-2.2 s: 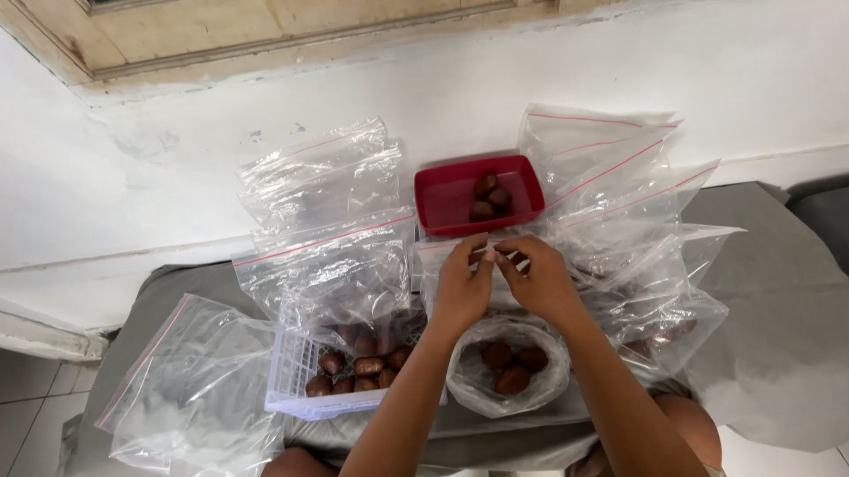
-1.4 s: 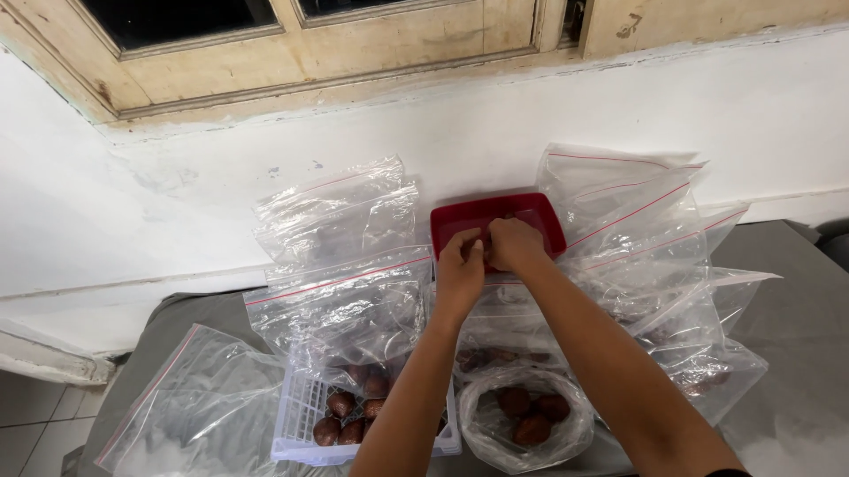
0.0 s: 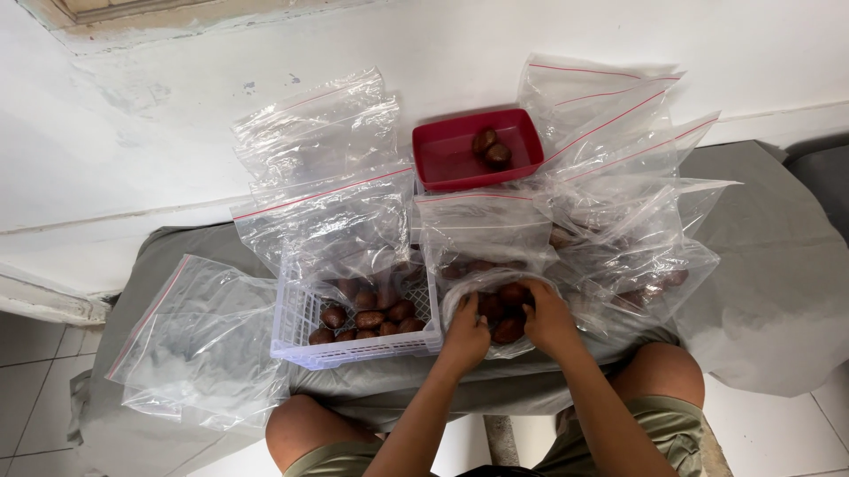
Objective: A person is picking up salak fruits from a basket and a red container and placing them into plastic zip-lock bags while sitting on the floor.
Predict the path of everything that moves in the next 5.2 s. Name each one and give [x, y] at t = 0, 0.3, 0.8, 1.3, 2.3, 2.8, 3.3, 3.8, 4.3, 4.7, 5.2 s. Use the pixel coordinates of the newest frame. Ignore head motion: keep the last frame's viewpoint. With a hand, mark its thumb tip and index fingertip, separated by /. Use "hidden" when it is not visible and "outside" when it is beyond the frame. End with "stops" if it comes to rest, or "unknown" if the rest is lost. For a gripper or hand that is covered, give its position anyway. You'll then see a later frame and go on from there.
brown salak fruit: [484, 140] [484, 140] [484, 140] [484, 140] [474, 137] [485, 210] [508, 294] [474, 309] [476, 319] [478, 327] [478, 327]
left hand: [481, 317]/[474, 289] [482, 316]/[472, 289] [508, 296]/[504, 281] [496, 182]/[490, 172] [458, 143]/[453, 134] [469, 202]/[479, 199] [488, 299]/[485, 291] [481, 308]/[462, 296] [499, 293]/[496, 280] [502, 197]/[494, 183] [477, 160]/[465, 150]
right hand: [526, 306]/[521, 284] [519, 305]/[513, 287] [512, 283]/[507, 270] [497, 181]/[492, 171] [475, 144]/[468, 138] [483, 216]/[483, 192] [504, 295]/[514, 275] [510, 311]/[512, 300] [502, 289]/[497, 281] [498, 195]/[494, 188] [483, 161]/[492, 137]

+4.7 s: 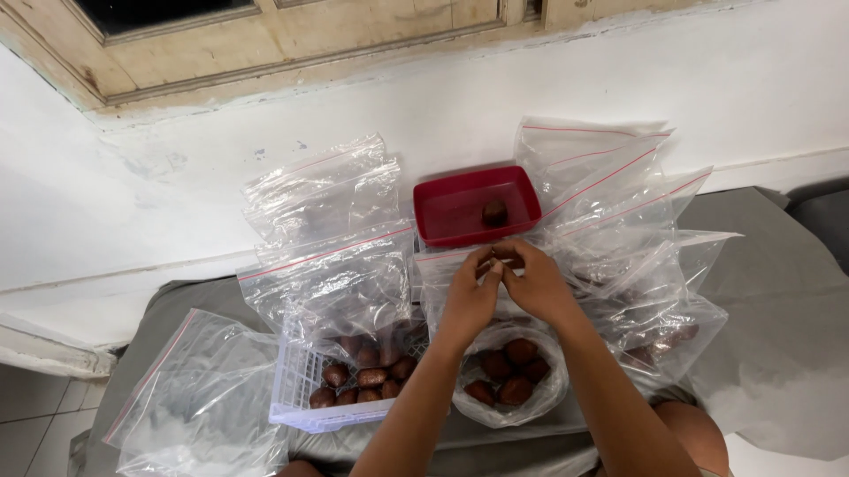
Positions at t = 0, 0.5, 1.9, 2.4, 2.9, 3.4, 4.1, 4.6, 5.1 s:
brown salak fruit: [495, 213] hidden [489, 337] [499, 367] hidden hidden hidden hidden hidden
left hand: [497, 260]/[490, 245] [473, 221]/[463, 210] [477, 327]/[478, 323] [486, 417]/[468, 411] [491, 406]/[472, 389] [476, 379]/[481, 395] [454, 371]/[437, 384] [426, 371]/[429, 365] [438, 380]/[439, 366]
right hand: [495, 256]/[491, 248] [481, 219]/[489, 196] [487, 353]/[488, 322] [502, 370]/[503, 355] [550, 368]/[566, 353] [572, 349]/[573, 356] [592, 350]/[593, 338] [575, 352]/[570, 368] [566, 361]/[556, 355]

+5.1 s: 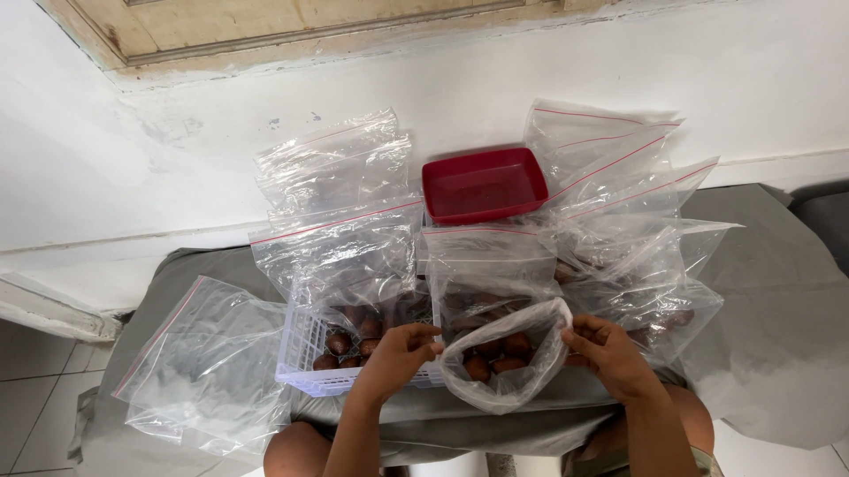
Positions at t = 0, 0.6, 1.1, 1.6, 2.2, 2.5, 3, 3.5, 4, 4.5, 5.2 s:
clear zip-lock bag of salak: [505, 358] [542, 357] [545, 365] [524, 349] [525, 347] [523, 350] [516, 349] [512, 354] [514, 349] [514, 345] [512, 333]
left hand: [441, 344]/[442, 333] [501, 366]/[497, 351] [513, 397]/[507, 379] [436, 336]/[445, 331] [463, 349]/[471, 339] [460, 351]/[458, 343] [425, 342]/[415, 345] [453, 355]/[461, 347] [450, 354]/[436, 355] [417, 331]/[416, 316] [422, 320]/[421, 307]
right hand: [563, 334]/[554, 328] [591, 326]/[594, 325] [589, 327]/[595, 324] [604, 331]/[607, 327] [596, 316]/[601, 329] [594, 320]/[580, 326] [603, 327]/[611, 330] [593, 318]/[575, 321] [587, 327]/[598, 333] [616, 327]/[618, 322] [610, 292]/[610, 285]

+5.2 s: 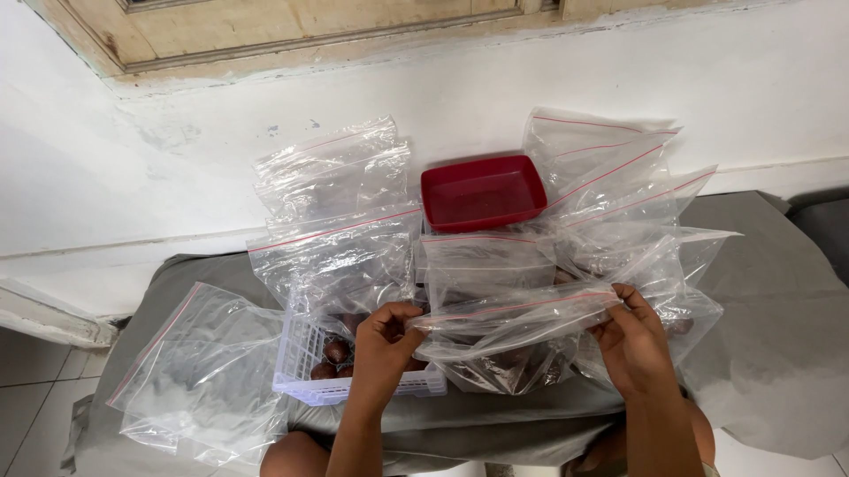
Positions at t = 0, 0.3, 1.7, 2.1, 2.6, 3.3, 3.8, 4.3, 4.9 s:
clear zip-lock bag of salak: [511, 342] [506, 339] [511, 345] [514, 348] [509, 349] [508, 346] [533, 362] stops
left hand: [420, 327]/[419, 314] [403, 319]/[397, 308] [429, 336]/[425, 331] [412, 343]/[415, 333] [411, 353]/[416, 342] [400, 332]/[397, 338] [455, 356]/[444, 355] stops
right hand: [609, 300]/[609, 293] [605, 317]/[605, 296] [581, 323]/[589, 308] [613, 318]/[620, 309] [603, 328]/[592, 306] [612, 295]/[628, 276] [482, 346]/[482, 346] [471, 350]/[473, 355] [469, 357]/[471, 362]

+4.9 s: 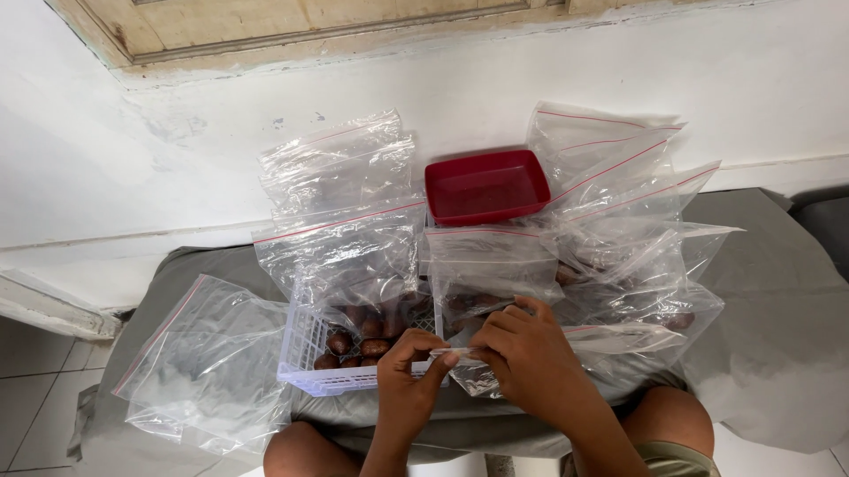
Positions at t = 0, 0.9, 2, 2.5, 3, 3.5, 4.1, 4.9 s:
clear zip-lock bag of salak: [541, 356] [492, 356] [521, 372] [518, 371] [518, 370] [514, 372] [516, 377] [510, 371]
left hand: [455, 352]/[448, 351] [423, 332]/[408, 324] [519, 359]/[514, 367] [512, 362]/[507, 364] [500, 361]/[503, 358] [493, 358]/[496, 366] [490, 366]/[503, 366] [488, 355]/[493, 363]
right hand: [473, 348]/[475, 354] [550, 337]/[544, 338] [531, 353]/[541, 363] [537, 353]/[541, 353] [535, 352]/[542, 352] [529, 354]/[529, 353] [521, 362]/[523, 363] [529, 355]/[536, 361]

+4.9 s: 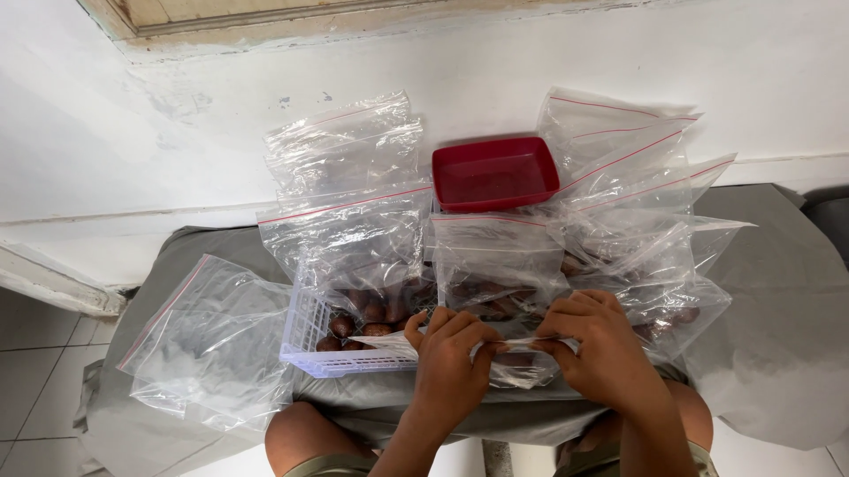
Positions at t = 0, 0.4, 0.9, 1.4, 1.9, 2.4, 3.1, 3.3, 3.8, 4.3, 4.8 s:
left hand: [493, 340]/[498, 348] [489, 336]/[489, 346] [506, 343]/[504, 345] [499, 336]/[500, 343] [495, 343]/[499, 352] [500, 344]/[509, 350] [492, 340]/[499, 345] [486, 338]/[500, 346] [477, 338]/[494, 342] [476, 328]/[489, 338] [471, 333]/[480, 343]
right hand: [534, 342]/[541, 348] [524, 342]/[525, 339] [538, 336]/[531, 340] [546, 336]/[542, 337] [546, 346]/[542, 348] [556, 341]/[550, 346] [540, 336]/[537, 342] [535, 340]/[521, 344] [519, 335]/[521, 335] [516, 329]/[517, 330] [522, 331]/[519, 327]

